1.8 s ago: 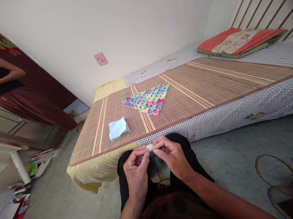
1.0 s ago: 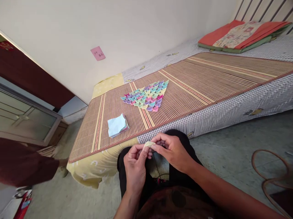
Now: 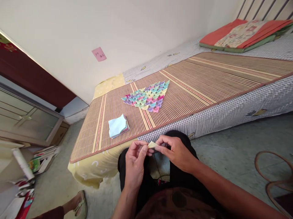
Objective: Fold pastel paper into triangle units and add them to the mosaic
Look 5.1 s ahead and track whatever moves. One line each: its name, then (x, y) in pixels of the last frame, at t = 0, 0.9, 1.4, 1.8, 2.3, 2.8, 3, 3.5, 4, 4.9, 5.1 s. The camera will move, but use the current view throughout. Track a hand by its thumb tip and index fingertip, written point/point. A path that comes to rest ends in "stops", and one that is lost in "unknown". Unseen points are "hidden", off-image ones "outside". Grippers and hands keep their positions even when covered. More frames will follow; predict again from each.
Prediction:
small yellow folded paper unit: (152, 145) (156, 154) (153, 148) (154, 147) (154, 148) (159, 151) (161, 152) (161, 155) (159, 155) (158, 153) (158, 152)
left hand: (147, 144)/(147, 146) (157, 151)/(155, 153) (148, 147)/(148, 149) (150, 148)/(150, 149) (150, 150)/(152, 151) (154, 154)/(159, 154) (155, 154)/(161, 154) (156, 152)/(159, 154) (158, 151)/(159, 155) (154, 151)/(157, 151) (155, 147)/(155, 148)
right hand: (154, 146)/(157, 151) (156, 148)/(157, 154) (163, 142)/(162, 148) (164, 144)/(159, 149) (160, 144)/(154, 148) (166, 146)/(159, 152) (166, 147)/(161, 153) (163, 148)/(163, 158) (161, 150)/(161, 158) (161, 148)/(161, 157) (161, 148)/(160, 156)

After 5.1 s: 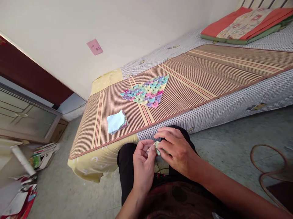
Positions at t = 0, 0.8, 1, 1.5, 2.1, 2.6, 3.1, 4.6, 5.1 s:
small yellow folded paper unit: (157, 148) (159, 148) (160, 150) (157, 154) (156, 153) (154, 149) (157, 152) (151, 148) (150, 148)
left hand: (154, 143)/(154, 144) (157, 141)/(156, 144) (160, 143)/(158, 145) (146, 137)/(162, 139) (150, 142)/(156, 140) (146, 139)/(157, 138) (150, 139)/(159, 141) (144, 136)/(154, 131) (141, 137)/(150, 130)
right hand: (160, 144)/(159, 151) (161, 140)/(161, 147) (161, 144)/(162, 150) (158, 147)/(159, 153) (152, 147)/(150, 151) (156, 148)/(152, 148) (156, 145)/(158, 151) (161, 142)/(160, 147) (152, 154)/(156, 160)

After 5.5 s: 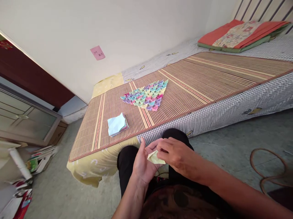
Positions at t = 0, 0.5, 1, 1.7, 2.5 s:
left hand: (144, 138)/(162, 140) (150, 142)/(160, 141) (153, 145)/(159, 144) (148, 143)/(156, 140) (148, 143)/(156, 143)
right hand: (161, 153)/(161, 160) (159, 152)/(157, 152) (156, 149)/(155, 154) (162, 148)/(161, 150) (159, 146)/(158, 150)

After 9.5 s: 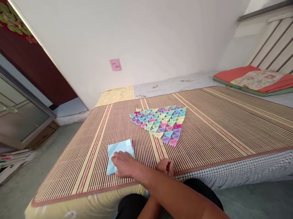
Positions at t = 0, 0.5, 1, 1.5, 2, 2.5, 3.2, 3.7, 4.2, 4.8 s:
left hand: (173, 162)/(174, 167) (168, 164)/(171, 166) (121, 150)/(120, 151) (128, 145)/(122, 143) (127, 145)/(125, 142) (127, 146)/(123, 142) (127, 145)/(125, 140) (125, 144)/(126, 140) (124, 147)/(123, 143) (124, 138)/(119, 138)
right hand: (116, 172)/(114, 163) (118, 170)/(117, 166) (121, 169)/(119, 167) (124, 176)/(119, 172) (124, 176)/(119, 172) (124, 175)/(119, 172) (123, 176)/(119, 173) (124, 176)/(120, 173) (124, 177)/(121, 177) (134, 158)/(132, 155)

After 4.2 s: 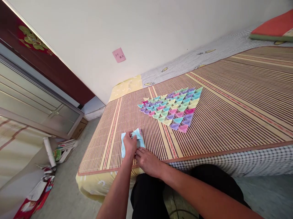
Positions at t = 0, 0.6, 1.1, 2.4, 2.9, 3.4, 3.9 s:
light blue paper sheet: (134, 141) (134, 142) (136, 149) (140, 122) (135, 121) stops
left hand: (135, 135)/(133, 131) (132, 128)/(128, 128) (133, 130)/(135, 125) (125, 127)/(126, 125) (136, 121)/(136, 128) (138, 121)/(139, 127) (141, 121)/(142, 129)
right hand: (136, 160)/(133, 160) (142, 145)/(140, 142) (146, 138)/(139, 136) (147, 118)/(146, 117) (145, 115)/(145, 121) (144, 122)/(147, 119) (146, 117)/(150, 118)

